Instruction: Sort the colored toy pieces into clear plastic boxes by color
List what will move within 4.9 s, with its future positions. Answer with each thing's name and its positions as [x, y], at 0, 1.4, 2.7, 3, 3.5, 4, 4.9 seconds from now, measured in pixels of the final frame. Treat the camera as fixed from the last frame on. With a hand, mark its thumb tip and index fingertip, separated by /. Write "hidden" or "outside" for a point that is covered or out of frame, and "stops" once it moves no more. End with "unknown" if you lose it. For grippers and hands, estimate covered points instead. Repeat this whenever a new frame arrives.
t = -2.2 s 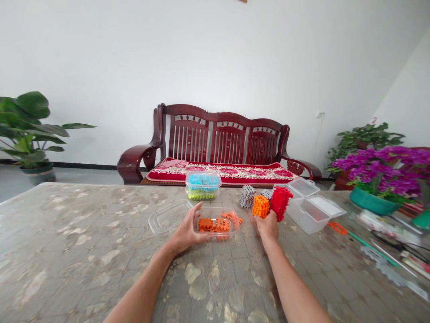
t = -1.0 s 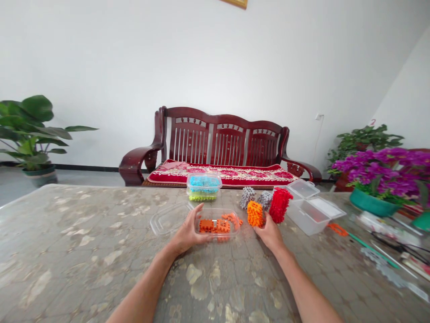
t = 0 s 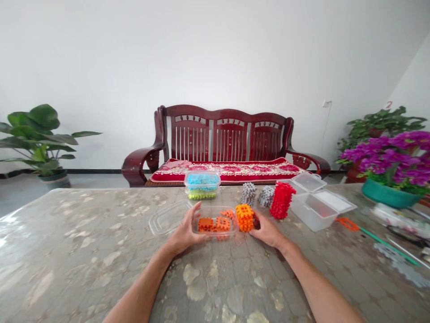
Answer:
stack of orange toy pieces: [245, 218] [233, 220] stops
orange square toy piece: hidden [241, 211] [208, 219] [207, 224] hidden hidden hidden
orange square toy piece: hidden hidden hidden hidden [243, 210] [233, 210] [223, 226]
right hand: [251, 231]/[244, 209] [237, 218]/[230, 204] [209, 229]/[205, 211] [231, 205]/[227, 195] [250, 216]/[241, 200] [237, 216]/[230, 197] [248, 219]/[239, 203]

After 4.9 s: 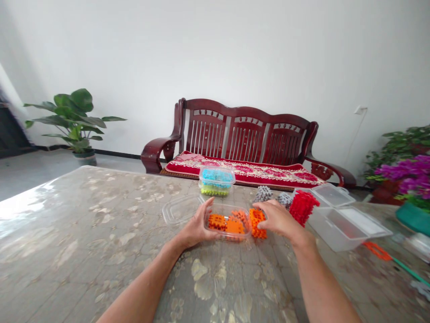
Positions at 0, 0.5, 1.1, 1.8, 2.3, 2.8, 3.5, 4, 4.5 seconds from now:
orange square toy frame: [256, 214] [250, 206] [237, 219] hidden hidden hidden hidden hidden hidden
orange square toy grid: hidden hidden [256, 214] [256, 207] [216, 222] stops
orange square toy piece: hidden hidden hidden hidden hidden [257, 217] [247, 214] [237, 219] hidden
right hand: [262, 224]/[252, 206] [255, 215]/[247, 197] [261, 219]/[250, 205] [257, 215]/[251, 197] [223, 221]/[220, 207] [263, 218]/[256, 204] [253, 222]/[245, 206] [264, 220]/[255, 208] [263, 221]/[255, 209]

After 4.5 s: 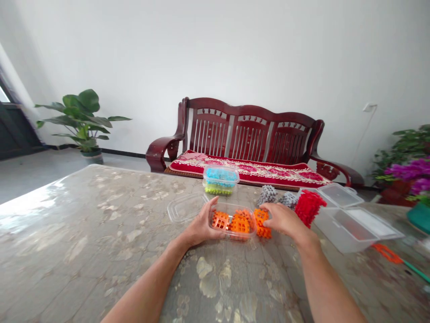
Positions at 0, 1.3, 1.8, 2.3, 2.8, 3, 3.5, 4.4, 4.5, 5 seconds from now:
clear plastic box: [232, 221] [232, 222] [233, 221] [233, 221] [229, 223] [228, 226] [227, 229] [228, 228] [228, 227] [222, 227]
orange square toy frame: hidden hidden hidden [263, 250] [263, 250] [262, 249] [262, 250] [237, 227] hidden hidden
left hand: [227, 236]/[217, 198] [227, 236]/[218, 199] [228, 236]/[218, 199] [227, 235]/[218, 199] [225, 237]/[216, 198] [223, 241]/[213, 201] [221, 247]/[210, 202] [222, 243]/[213, 202] [221, 244]/[212, 202] [213, 240]/[207, 201]
right hand: [268, 221]/[260, 209] [266, 223]/[258, 207] [266, 218]/[259, 207] [265, 218]/[259, 213] [264, 255]/[266, 248] [265, 254]/[264, 246] [275, 259]/[265, 245] [247, 219]/[239, 220] [250, 212]/[243, 211] [238, 212]/[243, 212]

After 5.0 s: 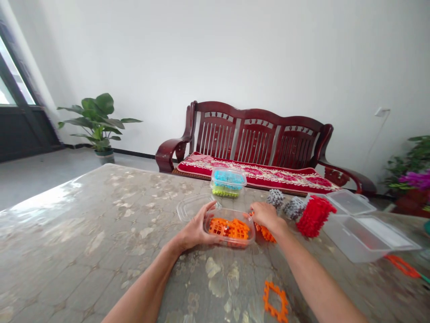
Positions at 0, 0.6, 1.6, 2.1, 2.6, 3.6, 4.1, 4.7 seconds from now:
orange square toy piece: [250, 215] [244, 203] [230, 220] hidden hidden hidden hidden hidden
orange square toy piece: hidden [255, 220] [255, 213] [255, 210] [224, 223] [223, 224] hidden hidden
right hand: [245, 215]/[250, 215] [248, 202]/[246, 204] unknown

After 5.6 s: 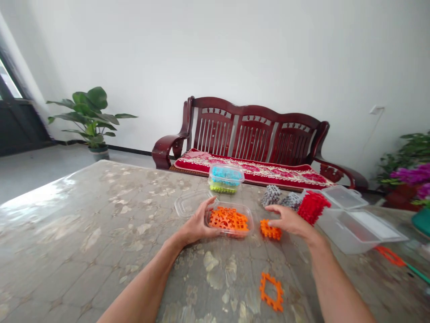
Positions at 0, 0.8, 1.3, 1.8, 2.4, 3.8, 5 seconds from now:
orange square toy frame: hidden [266, 226] [259, 229] [241, 208] [224, 214] hidden hidden
orange square toy piece: hidden hidden hidden hidden hidden [246, 213] [234, 217]
right hand: [270, 222]/[263, 208] [275, 222]/[267, 214] [265, 239]/[256, 226] [246, 217]/[238, 201] [233, 212]/[227, 207] [249, 223]/[241, 203] [275, 228]/[268, 218]

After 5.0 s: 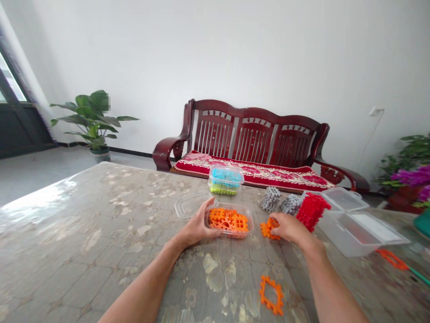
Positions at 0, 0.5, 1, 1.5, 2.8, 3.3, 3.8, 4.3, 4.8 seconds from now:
clear plastic box: [229, 220] [227, 220] [229, 220] [238, 226] [232, 218] stops
orange square toy piece: [269, 227] [227, 213] [225, 218] hidden hidden hidden hidden hidden hidden
orange square toy frame: hidden hidden hidden [266, 232] [268, 228] [254, 213] [225, 214] [226, 215] [230, 215]
left hand: [222, 233]/[214, 198] [223, 234]/[214, 198] [222, 235]/[215, 198] [220, 233]/[222, 205] [220, 219]/[226, 215] [222, 223]/[221, 204] [223, 225]/[225, 211] [223, 225]/[225, 212] [223, 226]/[224, 209]
right hand: [275, 230]/[268, 221] [226, 222]/[220, 206] [253, 241]/[249, 234] [255, 239]/[254, 218] [275, 233]/[266, 221] [253, 215]/[245, 203] [237, 210]/[232, 212] [235, 211]/[228, 213] [267, 232]/[263, 216]

